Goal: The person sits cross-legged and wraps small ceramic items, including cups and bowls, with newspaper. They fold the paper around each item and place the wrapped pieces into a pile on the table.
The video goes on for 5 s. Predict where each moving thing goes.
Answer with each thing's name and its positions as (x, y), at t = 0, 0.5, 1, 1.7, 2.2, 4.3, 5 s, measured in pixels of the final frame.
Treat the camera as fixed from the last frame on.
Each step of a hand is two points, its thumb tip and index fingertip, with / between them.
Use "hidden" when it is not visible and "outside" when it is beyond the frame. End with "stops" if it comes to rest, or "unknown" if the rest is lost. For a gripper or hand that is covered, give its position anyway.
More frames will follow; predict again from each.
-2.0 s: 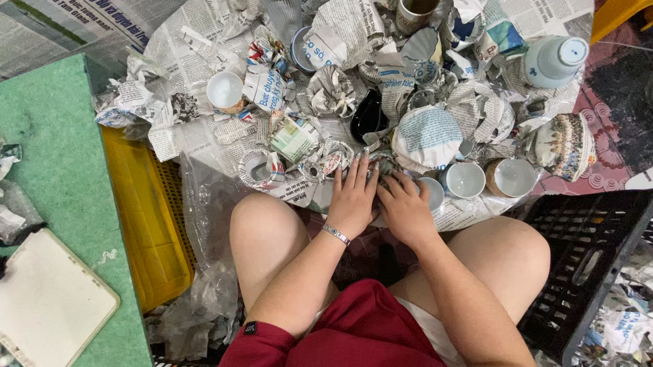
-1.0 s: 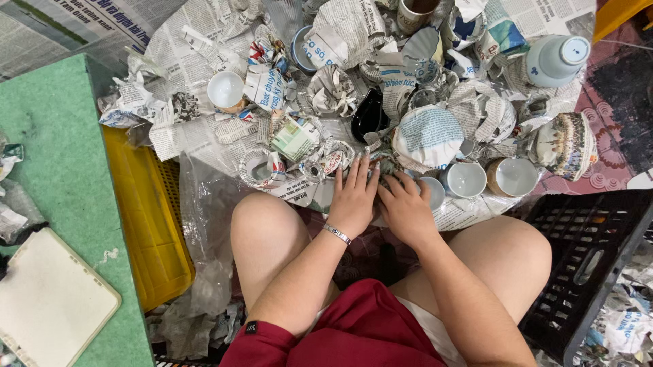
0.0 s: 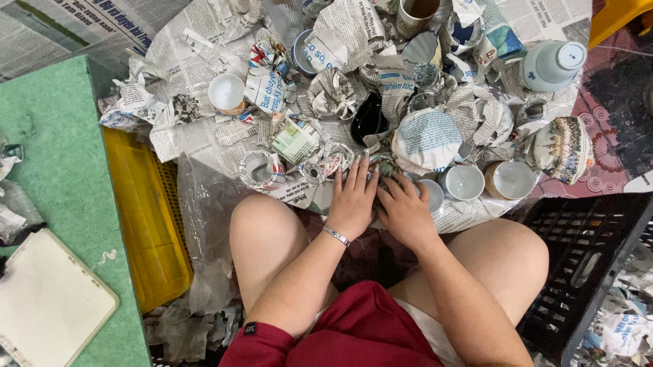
clear drinking glass: hidden hidden hidden hidden outside hidden (363, 51)
pink cup stuffed with paper: hidden hidden hidden hidden outside hidden (419, 65)
crumpled newspaper sheet: hidden hidden hidden hidden outside hidden (364, 49)
left hand: (367, 197)/(375, 171) (380, 236)/(382, 191) outside unknown
right hand: (380, 210)/(378, 187) (392, 225)/(388, 200) outside outside outside unknown

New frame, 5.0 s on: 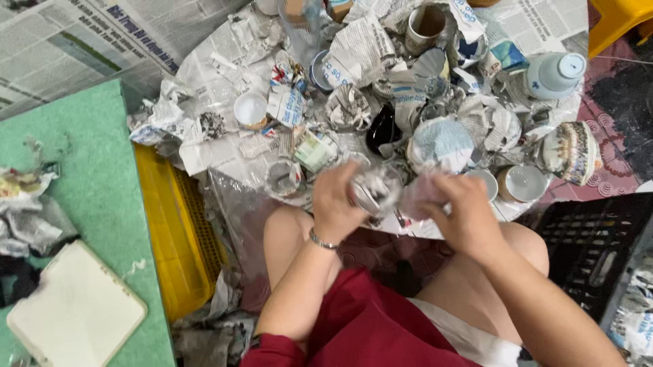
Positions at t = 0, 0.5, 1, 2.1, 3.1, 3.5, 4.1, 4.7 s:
clear drinking glass: (373, 192) (377, 242) (394, 227) (391, 183) (342, 132) (349, 137) (344, 136) (351, 130)
pink cup stuffed with paper: (420, 196) (398, 134) (395, 157) (394, 151) stops
crumpled newspaper sheet: (374, 191) (379, 242) (397, 230) (554, 245) (514, 235) (509, 234) (494, 233) (409, 247)
left hand: (383, 197)/(355, 166) (398, 248)/(373, 211) (410, 241)/(389, 205) (406, 216)/(388, 170) (367, 168)/(342, 123) (366, 171)/(352, 127) (368, 166)/(349, 122) (396, 253)/(384, 218)
right hand: (423, 209)/(423, 179) (401, 150)/(397, 110) (404, 168)/(395, 147) (577, 258)/(578, 240) (539, 245)/(537, 236) (531, 245)/(531, 238) (519, 242)/(518, 237) (440, 263)/(432, 252)

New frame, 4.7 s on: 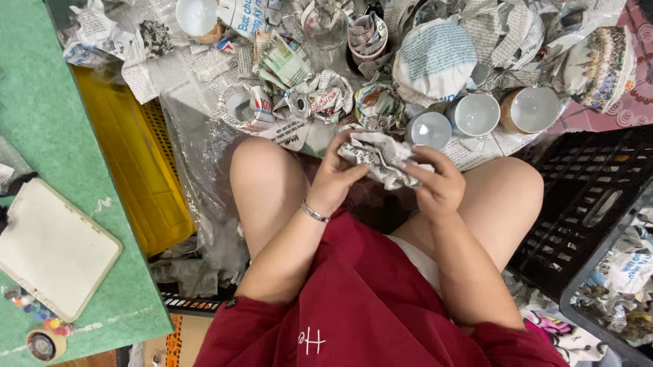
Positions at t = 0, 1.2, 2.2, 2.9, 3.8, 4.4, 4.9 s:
crumpled newspaper sheet: (381, 159) (371, 166) (385, 161) (427, 128) (274, 193) (237, 179) (247, 174)
left hand: (367, 167)/(357, 130) (356, 156)/(342, 141) (378, 178)/(368, 141) (356, 156)/(357, 148) (287, 248)/(284, 233) (298, 238)/(272, 202) (298, 232)/(281, 201)
right hand: (416, 177)/(405, 163) (377, 192)/(397, 164) (396, 180)/(399, 166) (491, 138)/(487, 126) (286, 157)/(283, 141) (299, 78)/(294, 48) (320, 64)/(324, 63)

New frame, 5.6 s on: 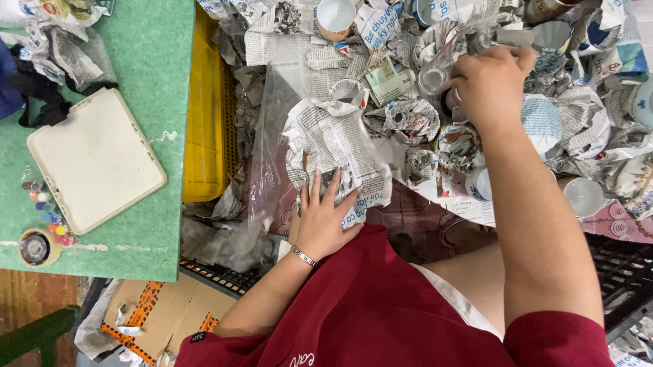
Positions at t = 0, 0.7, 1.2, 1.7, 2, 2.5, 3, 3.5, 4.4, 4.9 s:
clear drinking glass: (449, 63) (446, 87) (355, 188) (350, 195) (345, 197) (344, 202) (342, 204) hidden hidden hidden
crumpled newspaper sheet: (336, 156) (336, 159) (338, 156) (340, 156) (340, 157) (344, 166) (342, 172) (347, 179) stops
left hand: (360, 226)/(359, 191) (360, 229)/(360, 198) (347, 239)/(346, 210) (332, 239)/(334, 221) (328, 236)/(330, 226) (321, 233)/(321, 229) (314, 202)/(314, 200) (316, 186)/(314, 187) (361, 230)/(363, 195) (367, 219)/(360, 185)
right hand: (462, 82)/(464, 77) (454, 124)/(464, 110) (371, 210)/(372, 203) (377, 209)/(374, 203) (372, 213)/(370, 205) (372, 215)/(368, 207) (375, 261)/(366, 209) (393, 196)/(383, 198) (387, 191)/(381, 191) (404, 179)/(388, 176)

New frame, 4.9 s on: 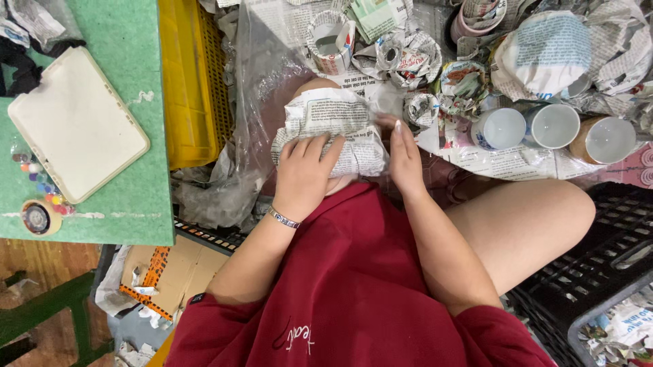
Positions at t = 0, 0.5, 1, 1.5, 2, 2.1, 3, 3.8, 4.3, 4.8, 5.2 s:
crumpled newspaper sheet: (331, 136) (335, 136) (338, 142) (339, 141) (329, 156) (328, 157) (324, 156) (319, 157) (313, 156) (318, 143) (332, 136)
left hand: (351, 175)/(341, 137) (347, 175)/(342, 138) (347, 175)/(343, 136) (343, 186)/(331, 146) (293, 145)/(266, 123) (293, 152)/(267, 128) (297, 146)/(273, 144) (287, 158)/(276, 131) (259, 153)/(252, 132) (322, 181)/(318, 138) (322, 168)/(312, 118)
right hand: (396, 128)/(379, 127) (378, 133)/(378, 117) (391, 130)/(385, 123) (346, 192)/(343, 155) (350, 192)/(343, 149) (350, 191)/(342, 149) (349, 192)/(338, 153) (346, 192)/(337, 153) (350, 189)/(338, 147) (346, 167)/(334, 124) (354, 162)/(347, 116)

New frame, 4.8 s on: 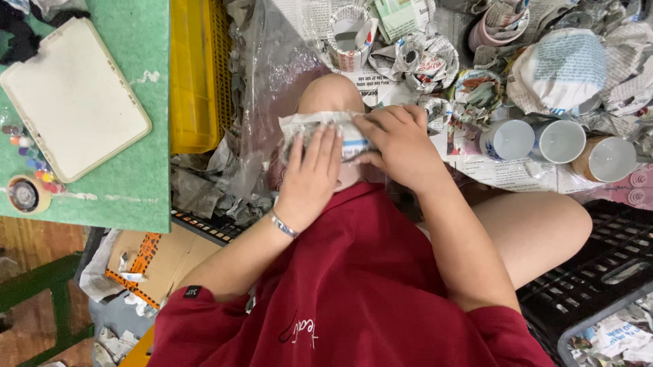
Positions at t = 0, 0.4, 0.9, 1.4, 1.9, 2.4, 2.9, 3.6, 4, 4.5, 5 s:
crumpled newspaper sheet: (335, 137) (349, 130) (386, 159) (442, 164) (448, 172) (459, 183) (446, 173) (463, 169) (466, 168) (464, 168) (459, 167)
left hand: (335, 175)/(337, 131) (336, 162)/(331, 110) (370, 168)/(387, 128) (443, 191)/(450, 141) (442, 198)/(437, 160) (454, 210)/(440, 175) (437, 197)/(425, 165) (348, 223)/(329, 209) (320, 217)/(304, 214) (316, 197)/(317, 185) (347, 177)/(351, 172)
right hand: (361, 163)/(354, 118) (369, 159)/(367, 111) (402, 169)/(405, 136) (463, 178)/(472, 166) (459, 175)/(479, 158) (456, 186)/(481, 169) (452, 179)/(453, 169) (533, 159)/(512, 136) (541, 157)/(516, 136) (542, 158)/(511, 135) (532, 156)/(506, 134)

